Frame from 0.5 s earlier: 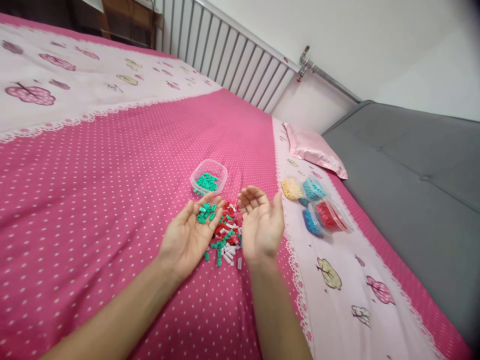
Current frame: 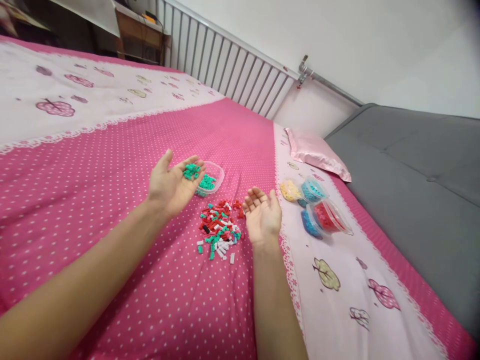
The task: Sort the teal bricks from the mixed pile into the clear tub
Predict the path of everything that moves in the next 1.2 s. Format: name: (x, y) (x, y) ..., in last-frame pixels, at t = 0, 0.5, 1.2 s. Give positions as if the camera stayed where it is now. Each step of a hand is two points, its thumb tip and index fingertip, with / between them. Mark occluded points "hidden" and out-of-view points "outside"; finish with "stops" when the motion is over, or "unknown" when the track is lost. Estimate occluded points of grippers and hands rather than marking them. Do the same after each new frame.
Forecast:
handful of teal bricks: (191, 172) (205, 181) (205, 181)
left hand: (169, 151)/(196, 156) (210, 136)/(217, 145) (156, 202)/(148, 181)
right hand: (273, 191)/(257, 189) (284, 190)/(269, 189) (227, 200)/(227, 193)

